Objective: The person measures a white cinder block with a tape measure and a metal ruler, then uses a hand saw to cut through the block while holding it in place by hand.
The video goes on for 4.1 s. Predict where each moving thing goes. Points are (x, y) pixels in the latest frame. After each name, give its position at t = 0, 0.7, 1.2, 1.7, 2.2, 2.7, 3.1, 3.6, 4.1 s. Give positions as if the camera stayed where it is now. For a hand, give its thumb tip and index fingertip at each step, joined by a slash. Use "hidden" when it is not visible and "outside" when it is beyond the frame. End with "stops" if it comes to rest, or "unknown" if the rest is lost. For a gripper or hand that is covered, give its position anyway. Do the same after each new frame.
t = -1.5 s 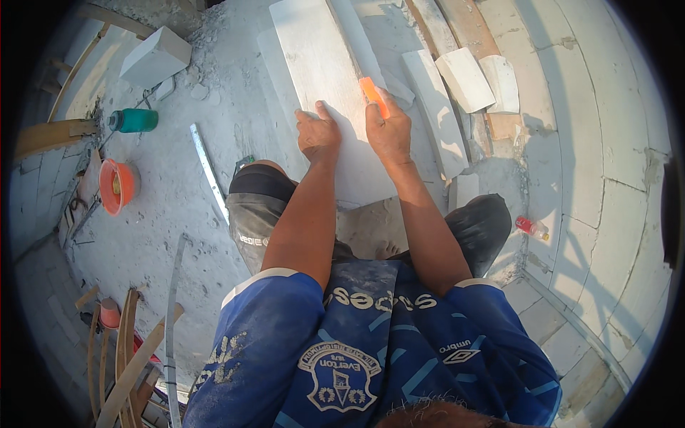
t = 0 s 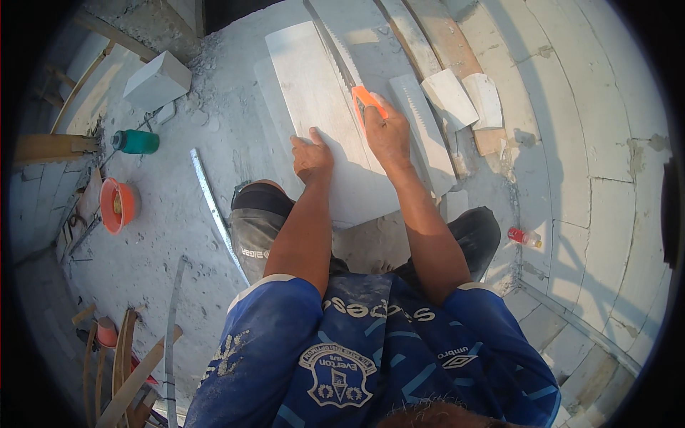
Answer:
hand saw with orange handle: (351, 77) (346, 79) (350, 89) (389, 192) (415, 230) (425, 131) (425, 120) (430, 86) (431, 102)
long white cinder block: (326, 112) (325, 114) (325, 113) (328, 115) (331, 114) (335, 125) (336, 131) (335, 120) (333, 114)
left hand: (313, 127)/(293, 137) (314, 127)/(294, 137) (314, 127)/(294, 137) (313, 126)/(295, 138) (313, 126)/(295, 138) (310, 127)/(291, 139) (310, 127)/(290, 138) (358, 206)/(319, 185) (359, 197)/(322, 174)
right hand: (372, 105)/(375, 92) (365, 109)/(370, 96) (366, 119)/(372, 104) (417, 258)/(422, 232) (456, 302)/(458, 275) (448, 153)/(435, 153) (448, 100)/(437, 89) (458, 118)/(441, 108) (457, 135)/(448, 130)

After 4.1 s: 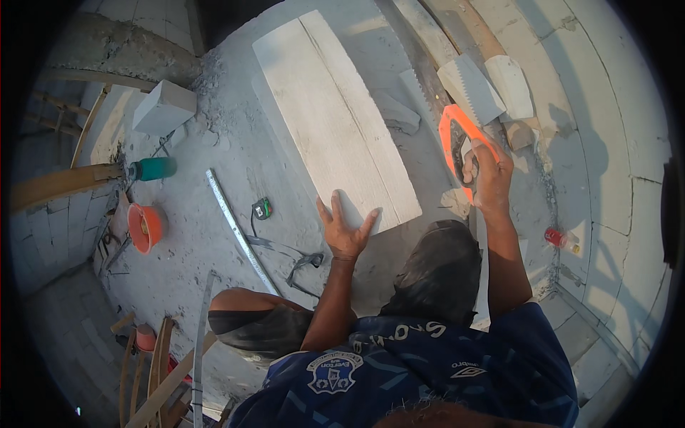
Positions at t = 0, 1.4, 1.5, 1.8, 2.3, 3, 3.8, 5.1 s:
hand saw with orange handle: (441, 102) (394, 104) (389, 96) (350, 68) (352, 74) (357, 92) (363, 109) (373, 117)
long white cinder block: (337, 123) (329, 82) (329, 80) (322, 80) (321, 82) (319, 84) (321, 84) (332, 102)
left hand: (375, 212)/(333, 191) (336, 140)/(312, 129) stops
right hand: (476, 140)/(465, 133) (432, 154)/(425, 138) (425, 145)/(419, 131) (381, 102)/(380, 93) (382, 110)/(384, 99) (383, 133)/(388, 117) (391, 153)/(392, 128) (395, 144)/(396, 124)

